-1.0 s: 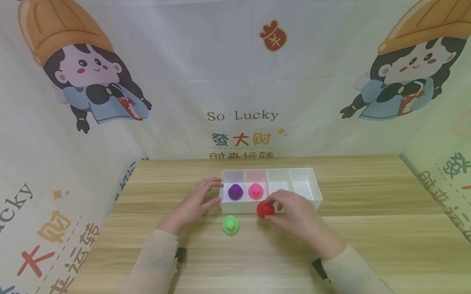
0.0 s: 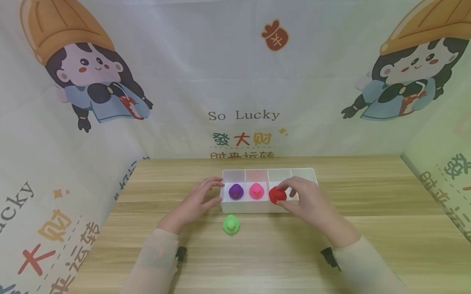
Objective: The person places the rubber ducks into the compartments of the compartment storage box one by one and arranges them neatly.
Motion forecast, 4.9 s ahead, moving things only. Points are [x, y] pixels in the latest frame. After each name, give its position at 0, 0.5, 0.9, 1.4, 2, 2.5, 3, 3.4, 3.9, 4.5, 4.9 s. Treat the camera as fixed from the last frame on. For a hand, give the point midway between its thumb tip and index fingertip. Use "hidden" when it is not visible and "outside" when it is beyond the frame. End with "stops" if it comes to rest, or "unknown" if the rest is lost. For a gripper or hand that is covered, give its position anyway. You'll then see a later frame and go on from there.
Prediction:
red rubber duck: [277, 195] [283, 189] [284, 187] [284, 188] [281, 187] stops

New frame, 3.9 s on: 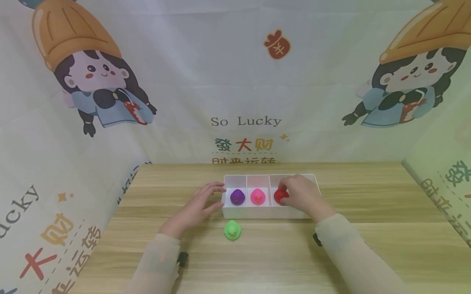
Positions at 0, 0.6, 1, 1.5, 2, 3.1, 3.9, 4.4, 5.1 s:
right hand: [272, 193] [272, 194] [273, 194] [274, 193] [273, 189] [269, 190] [259, 200] [249, 210] [233, 220]

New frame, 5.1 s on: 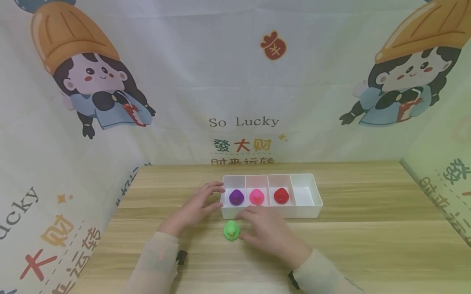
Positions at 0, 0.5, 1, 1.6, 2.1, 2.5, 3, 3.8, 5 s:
green rubber duck: [231, 230] [232, 230] [231, 231] [232, 231] [235, 231] [240, 232] [250, 226] [269, 218] [286, 209]
right hand: [231, 220] [228, 224] [226, 225] [225, 224] [228, 224] [232, 225] [242, 221] [260, 214] [277, 204]

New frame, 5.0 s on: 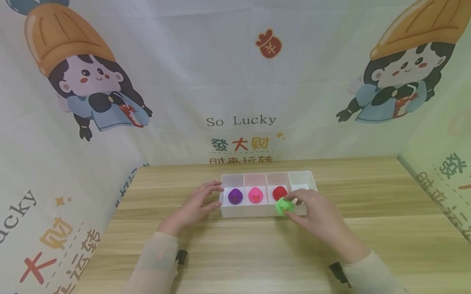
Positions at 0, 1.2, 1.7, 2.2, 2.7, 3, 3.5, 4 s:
green rubber duck: [285, 207] [302, 193] stops
right hand: [275, 202] [293, 191] [292, 188] stops

